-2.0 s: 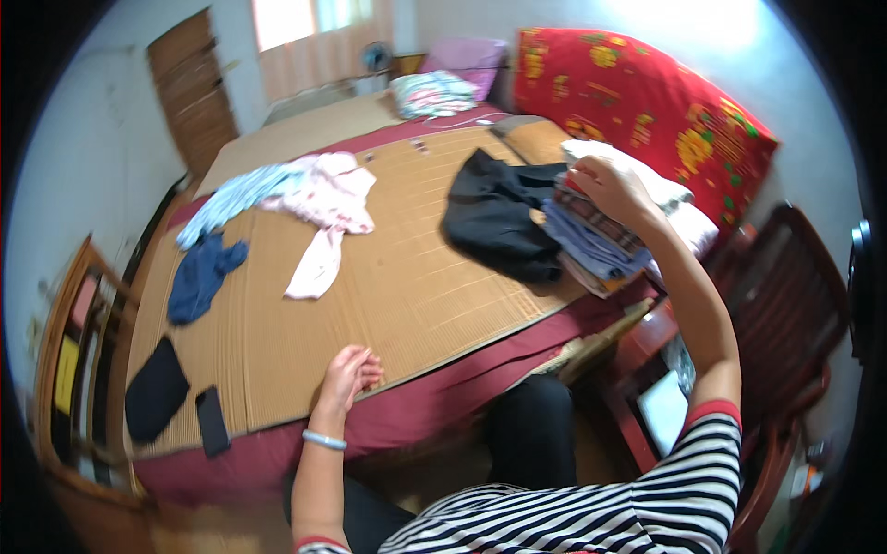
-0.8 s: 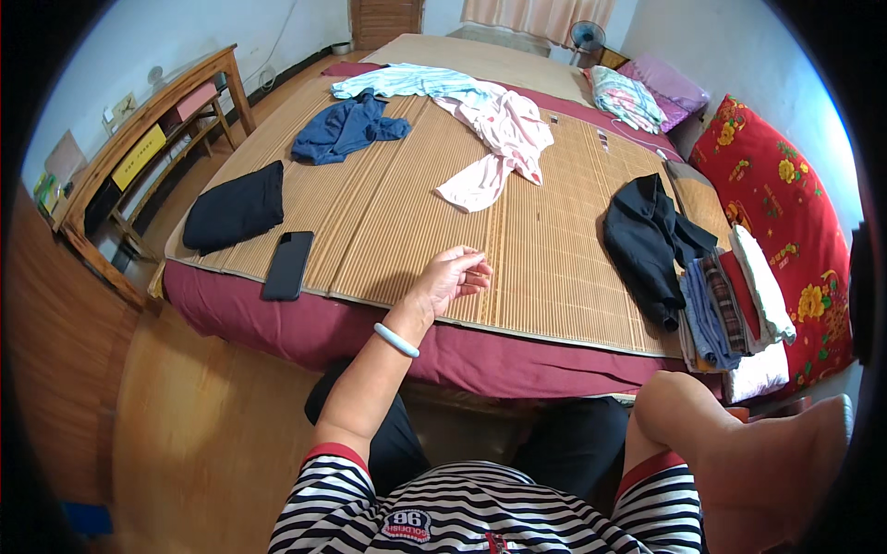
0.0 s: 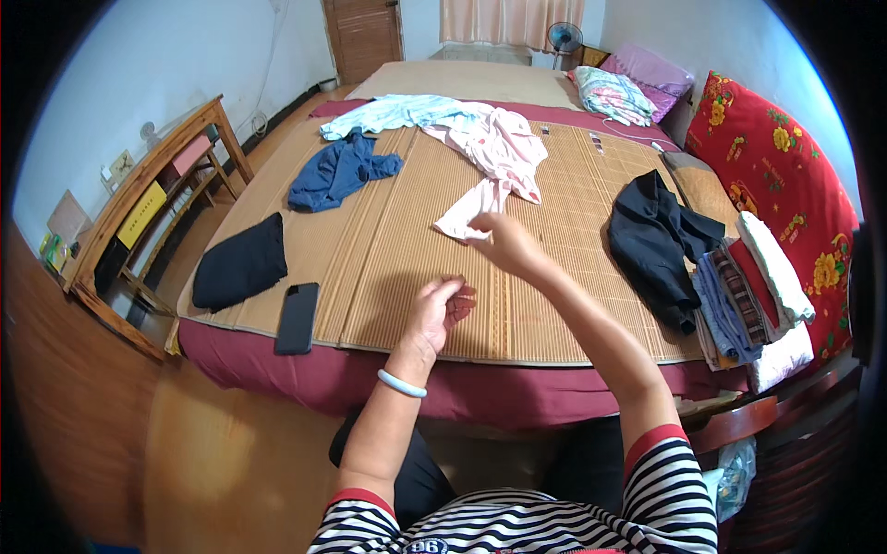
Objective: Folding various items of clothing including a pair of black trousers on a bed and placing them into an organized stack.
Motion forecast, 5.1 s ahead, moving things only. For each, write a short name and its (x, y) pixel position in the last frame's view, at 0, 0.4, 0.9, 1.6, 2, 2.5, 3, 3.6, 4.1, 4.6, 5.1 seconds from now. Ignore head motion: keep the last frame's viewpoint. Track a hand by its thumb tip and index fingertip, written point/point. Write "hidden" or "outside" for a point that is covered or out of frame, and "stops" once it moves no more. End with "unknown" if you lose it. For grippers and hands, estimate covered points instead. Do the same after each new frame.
black trousers: (654, 247) (654, 247) (654, 247) (654, 247) (654, 234) (562, 288) (517, 352) (463, 399) (446, 380) (487, 349) (502, 335)
pale pink long-sleeved top: (499, 145) (498, 147) (497, 160) (488, 189) stops
left hand: (456, 279)/(459, 281) (448, 279)/(450, 281) (438, 274)/(441, 275) (458, 288)/(460, 289) (459, 284)/(459, 285) (427, 286)/(434, 284) (485, 323)/(481, 316) (385, 251)/(387, 248) (349, 251)/(361, 256) (340, 253)/(370, 247) (486, 327)/(482, 282)
right hand: (468, 241)/(471, 228) (464, 245)/(465, 244) (478, 308)/(486, 308) (560, 232)/(547, 227) (662, 284)/(667, 274) (446, 419)/(450, 410) (464, 407)/(460, 399) (476, 392)/(477, 383) (545, 334)/(545, 315) (629, 257)/(625, 256) (592, 264)/(602, 253)

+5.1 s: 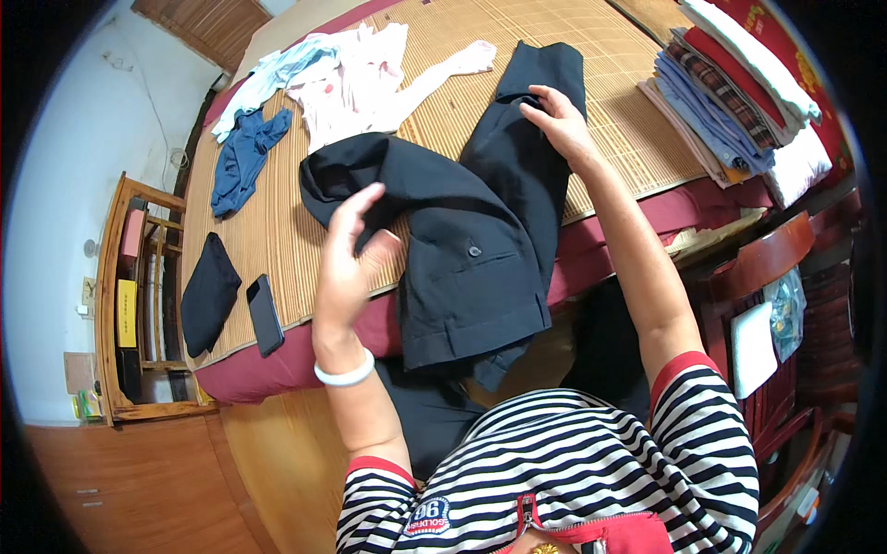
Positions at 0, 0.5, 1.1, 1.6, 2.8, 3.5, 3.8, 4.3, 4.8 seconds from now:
black trousers: (464, 222) (465, 216) (455, 218) (457, 190) (464, 199) (460, 185) (458, 179) (465, 184) (472, 179)
left hand: (398, 241)/(378, 192) (530, 328)/(547, 288) (352, 232)/(358, 213) (307, 231)/(309, 219) (441, 282)/(425, 247) (381, 223)/(377, 226) (373, 213)/(374, 212) (397, 235)/(385, 238) (442, 276)/(426, 268)
right hand: (523, 105)/(533, 89) (532, 123)/(543, 107) (526, 132)/(527, 102) (590, 104)/(593, 93) (585, 100)/(591, 94) (579, 99)/(585, 92) (570, 105)/(577, 95) (568, 107)/(565, 111) (571, 106)/(566, 107)

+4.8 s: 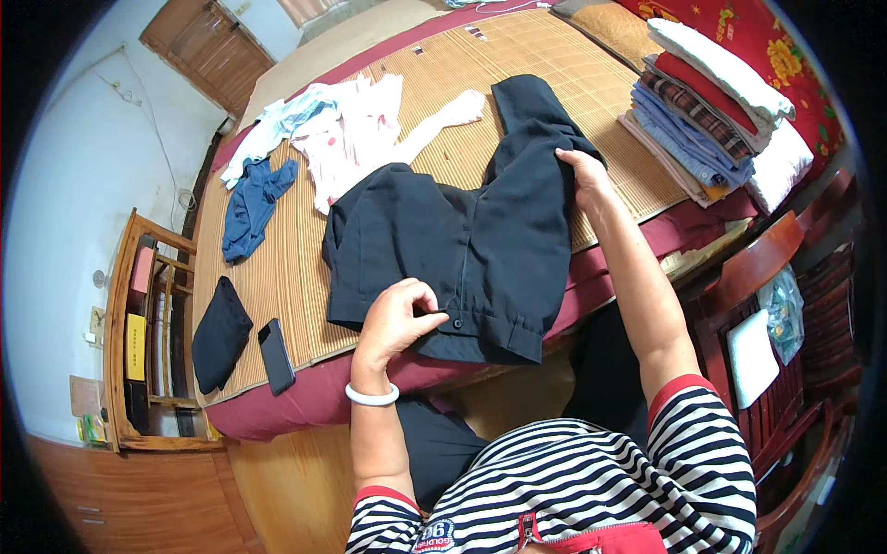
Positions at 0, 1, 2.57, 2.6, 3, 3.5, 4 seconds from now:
black trousers: (464, 229) (459, 233) (407, 246) stops
left hand: (442, 318)/(427, 311) (408, 315)/(402, 305) (281, 286)/(285, 280) (282, 285)/(286, 279) (316, 272)/(312, 269) (350, 264)/(342, 265) (343, 265)/(336, 264)
right hand: (556, 148)/(551, 149) (547, 166)/(564, 143) (463, 336)/(426, 318) (460, 329)/(420, 309) (458, 273)/(449, 213) (453, 266)/(438, 228) (465, 289)/(445, 231)

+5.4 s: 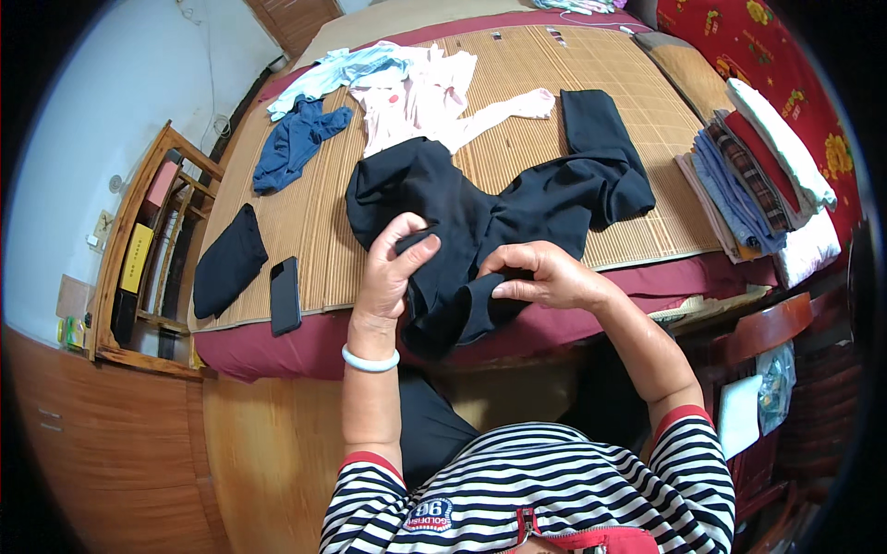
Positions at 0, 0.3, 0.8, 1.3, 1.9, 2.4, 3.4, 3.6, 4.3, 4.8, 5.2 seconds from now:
black trousers: (464, 222) (484, 208) (477, 216) (399, 253) (401, 276) (390, 285) (427, 282) (403, 284) (400, 370) (414, 370) (411, 328)
left hand: (436, 240)/(427, 236) (483, 258)/(473, 244) (385, 264)/(373, 242) (172, 380)/(161, 328) (206, 394)/(167, 360) (175, 375)/(143, 363) (183, 347)/(200, 309) (179, 336)/(202, 302) (252, 495)/(271, 506) (275, 506)/(283, 504) (235, 447)/(232, 441)
right hand: (495, 297)/(489, 281) (494, 281)/(497, 260) (524, 246)/(519, 223) (618, 181)/(614, 179) (593, 185)/(613, 174) (577, 186)/(590, 166) (647, 170)/(650, 165) (632, 162)/(634, 156) (404, 226)/(399, 193) (421, 214)/(433, 202) (588, 88)/(592, 99)

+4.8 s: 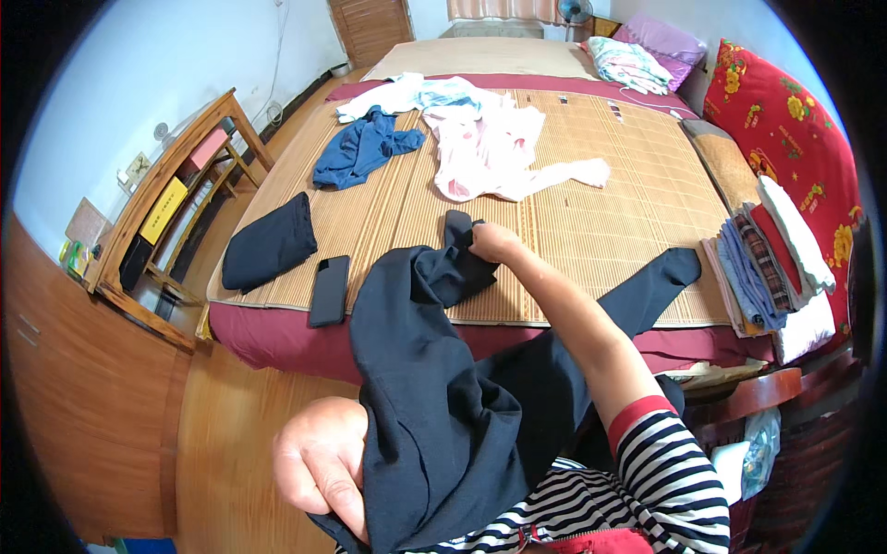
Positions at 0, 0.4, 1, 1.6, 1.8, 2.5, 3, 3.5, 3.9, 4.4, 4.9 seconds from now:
black trousers: (457, 388) (470, 346) (495, 305) (517, 300) (522, 291) (469, 300) (533, 273) (551, 275) (542, 247) (488, 260) (469, 267)
left hand: (325, 497)/(327, 497) (271, 427)/(267, 421) (280, 288)/(283, 270) (278, 281)/(285, 264) (273, 284)/(286, 269) (249, 292)/(256, 278) (284, 287)/(286, 266) (306, 293)/(288, 269) (299, 300)/(292, 280) (317, 298)/(296, 278) (303, 277)/(300, 269)
right hand: (469, 249)/(482, 241) (638, 166)/(640, 177) (675, 214)/(674, 212) (655, 251)/(660, 232) (657, 215)/(654, 220) (677, 230)/(673, 227) (697, 218)/(698, 217) (747, 229)/(747, 230) (709, 181)/(711, 181) (606, 190)/(619, 180) (649, 210)/(664, 208)

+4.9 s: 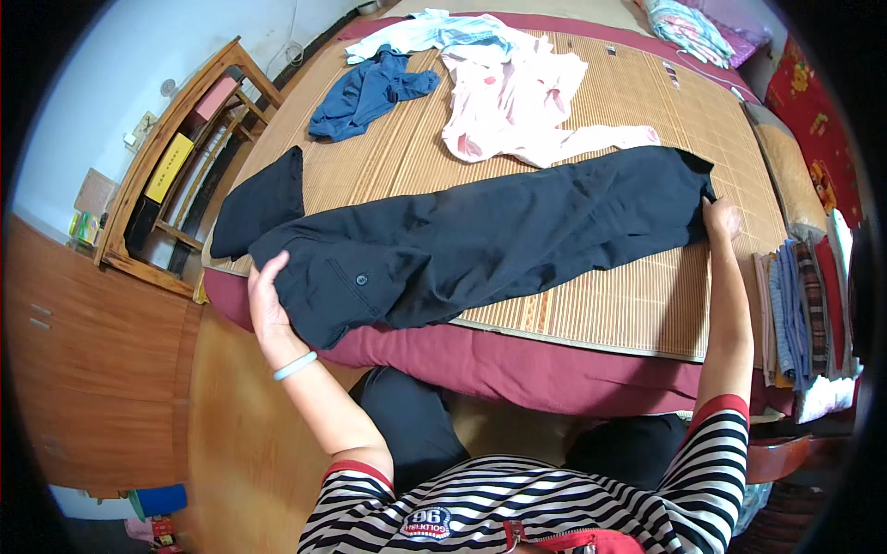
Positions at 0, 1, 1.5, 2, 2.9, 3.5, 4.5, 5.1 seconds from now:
black trousers: (478, 242) (522, 285) (515, 264) (563, 249) (584, 257) (581, 253) (566, 256) (582, 255)
left hand: (282, 252)/(283, 239) (325, 266)/(320, 245) (289, 173)/(294, 156) (423, 195)/(422, 165) (527, 267)/(529, 255) (526, 275)/(521, 269) (474, 205)/(473, 190) (451, 164)/(445, 165)
right hand: (705, 199)/(721, 201) (755, 267)/(762, 258) (772, 296)/(778, 288) (746, 333)/(761, 324) (766, 319)/(765, 322) (756, 322)/(752, 323) (756, 314)/(764, 310) (783, 296)/(784, 297)

